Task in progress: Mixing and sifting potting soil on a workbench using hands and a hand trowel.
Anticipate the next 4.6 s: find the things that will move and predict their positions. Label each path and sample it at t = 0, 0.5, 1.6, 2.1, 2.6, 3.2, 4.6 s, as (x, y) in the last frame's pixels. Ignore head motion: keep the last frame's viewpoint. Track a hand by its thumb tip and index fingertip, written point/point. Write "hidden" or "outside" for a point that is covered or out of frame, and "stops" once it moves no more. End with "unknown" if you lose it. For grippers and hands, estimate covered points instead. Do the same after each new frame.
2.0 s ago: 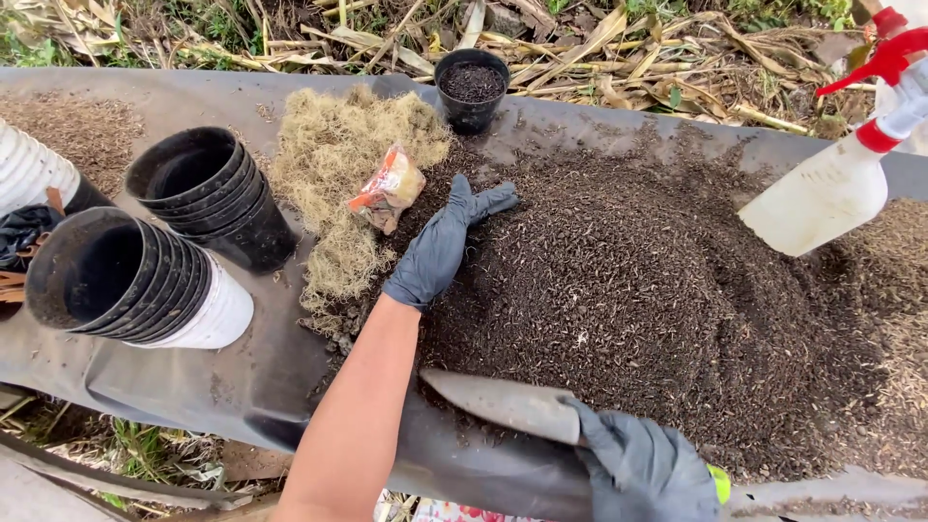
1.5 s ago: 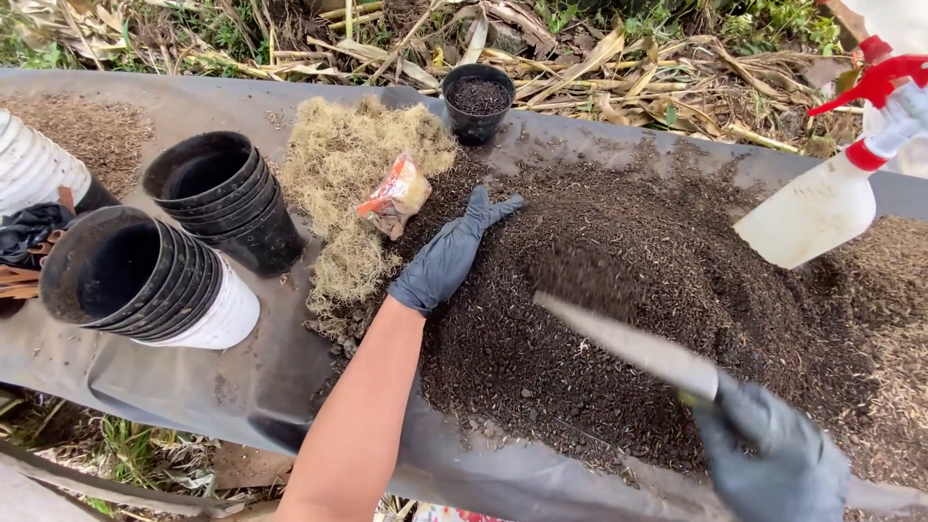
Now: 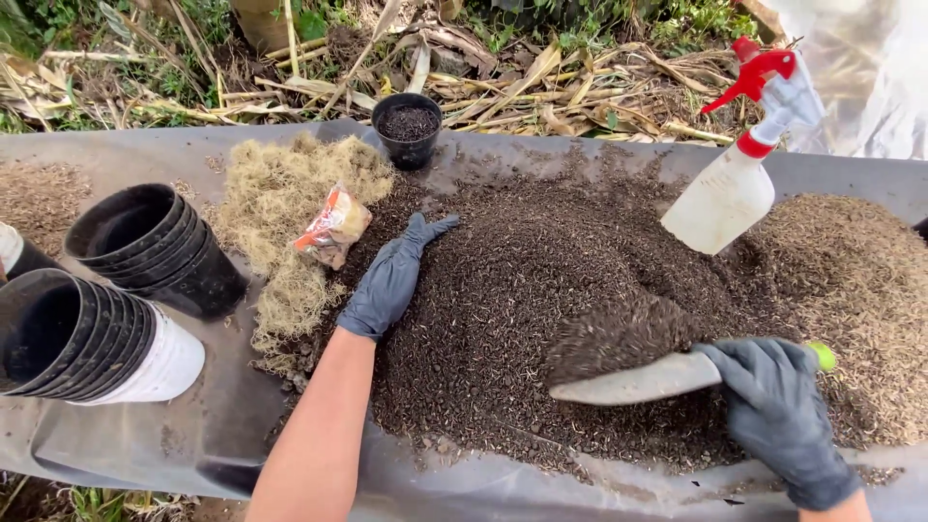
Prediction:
metal hand trowel with green-tipped handle: (684, 374) (699, 276) (702, 256) (697, 254) (690, 252) (690, 302) (704, 310)
left hand: (421, 217)/(459, 211) (421, 216)/(458, 212) (425, 222)/(456, 211) (423, 224)/(455, 212) (427, 225)/(457, 212) (496, 284)/(493, 224) (446, 282)/(467, 258)
right hand: (741, 386)/(701, 344) (719, 313)/(741, 329) (715, 323)/(749, 301) (710, 275)/(721, 272) (699, 294)/(720, 268) (720, 331)/(706, 290) (702, 263)/(741, 291)

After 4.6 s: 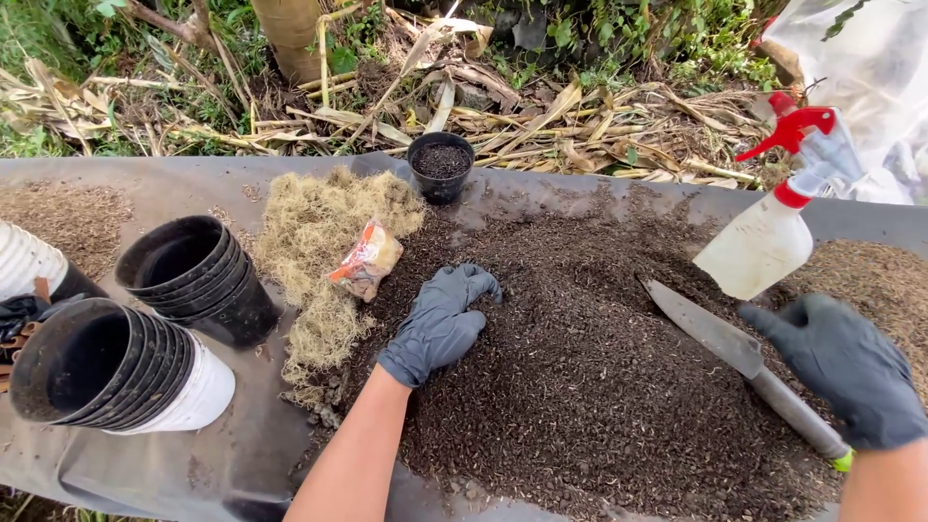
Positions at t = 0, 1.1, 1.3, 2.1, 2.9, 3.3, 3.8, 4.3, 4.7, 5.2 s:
metal hand trowel with green-tipped handle: (740, 357) (636, 233) (628, 241) (718, 333) (721, 384) (674, 401) (668, 397) (664, 510) (644, 393) (611, 464)
left hand: (476, 317)/(497, 294) (469, 271)/(471, 234) (470, 270)/(472, 232) (513, 310)/(514, 266) (475, 291)/(484, 272) (472, 271)/(485, 239) (493, 290)/(488, 246) (493, 287)/(494, 259) (487, 287)/(494, 260) (446, 252)/(485, 247)
right hand: (738, 308)/(778, 338) (646, 245)/(643, 223) (646, 261)/(625, 247) (744, 350)/(732, 315) (747, 414)/(759, 393) (684, 429)/(692, 399) (688, 419)/(703, 402) (710, 521)/(675, 477) (673, 403)/(666, 368) (634, 494)/(637, 455)

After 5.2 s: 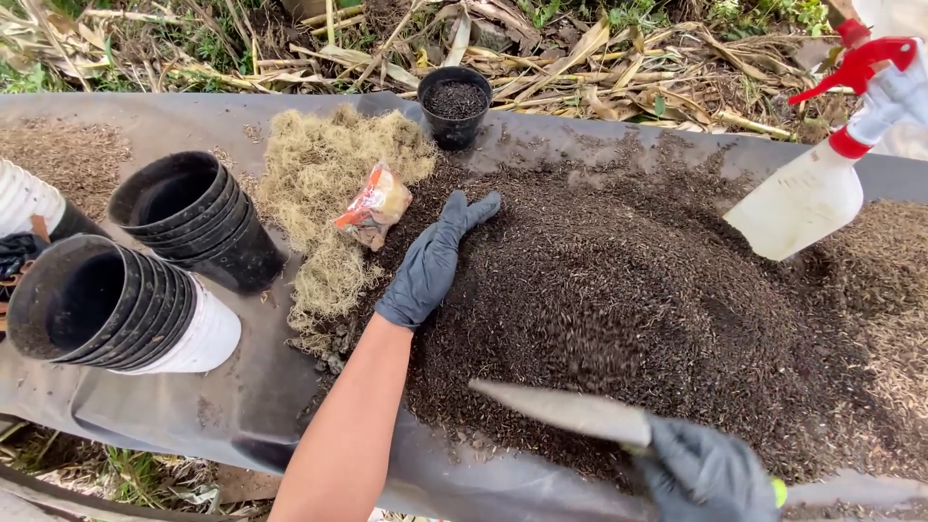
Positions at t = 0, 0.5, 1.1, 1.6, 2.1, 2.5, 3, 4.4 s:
metal hand trowel with green-tipped handle: (618, 423) (635, 336) (872, 386) (778, 319) (757, 217) (706, 240) (639, 162) (758, 337)
left hand: (459, 200)/(500, 197) (482, 222)/(509, 177) (524, 250)/(517, 199) (528, 251)/(515, 199) (521, 250)/(507, 195) (521, 245)/(505, 193) (497, 223)/(468, 182) (531, 276)/(538, 240)
right hand: (640, 453)/(646, 416) (648, 362)/(667, 322) (861, 416)/(905, 413) (765, 344)/(786, 343) (756, 229)/(773, 248) (704, 259)/(711, 253) (652, 181)/(650, 158) (820, 372)/(779, 331)

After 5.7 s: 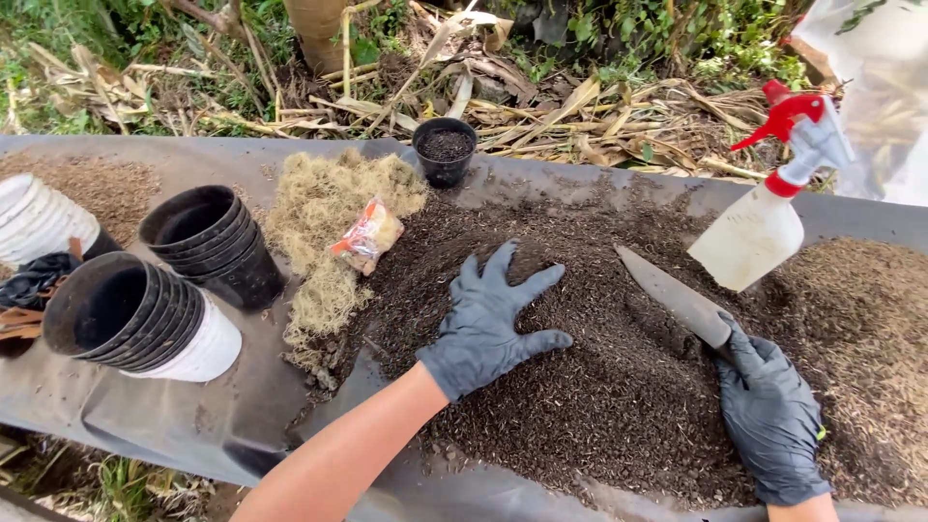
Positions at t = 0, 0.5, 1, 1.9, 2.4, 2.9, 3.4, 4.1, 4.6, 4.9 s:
metal hand trowel with green-tipped handle: (708, 322) (710, 322) (709, 325) (708, 324) (681, 305) stops
left hand: (565, 339)/(563, 269) (566, 259)/(573, 231) (527, 247)/(525, 235) (516, 283)/(508, 244) (492, 270)/(469, 238) (464, 264)/(472, 240) (495, 282)/(492, 251) (525, 332)/(531, 276) (512, 300)/(508, 268) (496, 289)/(504, 270)
right hand: (730, 366)/(725, 324) (729, 364)/(725, 323) (724, 368)/(730, 329) (721, 364)/(724, 319) (702, 332)/(701, 302) (671, 337)/(641, 320) (604, 336)/(605, 311) (569, 328)/(547, 289) (560, 279)/(548, 270) (573, 279)/(568, 269)

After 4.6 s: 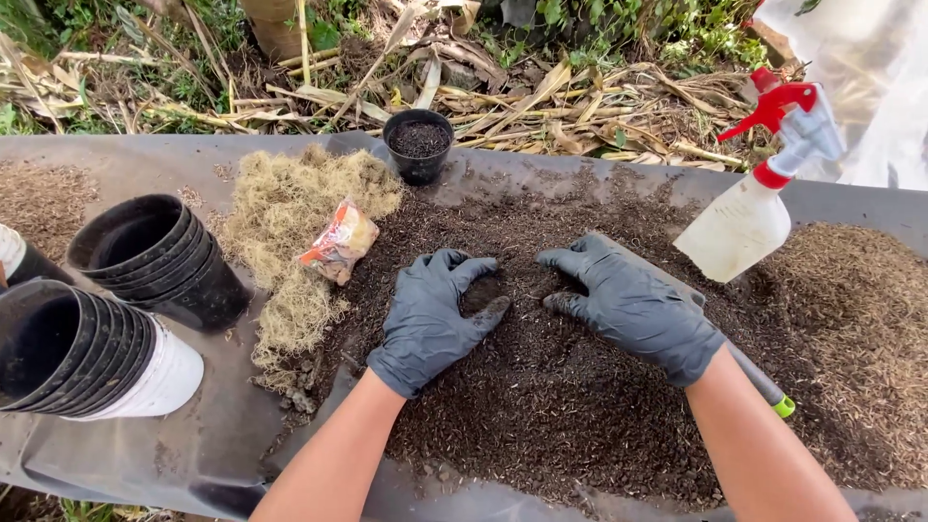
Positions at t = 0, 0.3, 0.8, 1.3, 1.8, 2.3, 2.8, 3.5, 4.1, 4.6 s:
left hand: (501, 308)/(494, 273) (483, 297)/(491, 275) (490, 285)/(480, 238) (486, 290)/(506, 254) (493, 287)/(493, 269) (496, 266)/(489, 258) (496, 252)/(487, 251) (535, 336)/(536, 226) (526, 288)/(526, 241) (524, 298)/(530, 259)
right hand: (554, 287)/(540, 277) (565, 284)/(558, 272) (578, 290)/(601, 273) (541, 296)/(535, 263) (538, 299)/(533, 281) (548, 295)/(551, 269) (546, 297)/(549, 271) (517, 345)/(537, 240) (544, 295)/(546, 254) (536, 320)/(535, 280)

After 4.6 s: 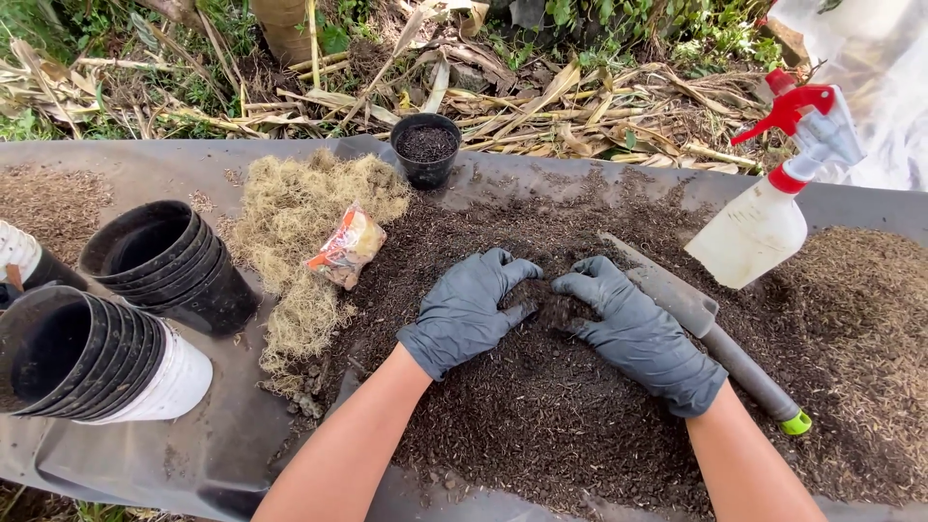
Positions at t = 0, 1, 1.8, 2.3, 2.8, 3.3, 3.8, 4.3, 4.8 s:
left hand: (531, 304)/(538, 265) (534, 319)/(536, 259) (536, 276)/(526, 229) (524, 265)/(524, 233) (444, 222)/(470, 208) (495, 256)/(491, 224) (504, 430)/(404, 304) (529, 349)/(479, 244) (464, 375)/(378, 300)
right hand: (543, 327)/(542, 287) (561, 320)/(575, 263) (579, 302)/(574, 262) (552, 464)/(499, 459) (565, 296)/(512, 279) (662, 382)/(656, 326) (637, 425)/(706, 359) (588, 357)/(635, 269) (721, 392)/(759, 342)

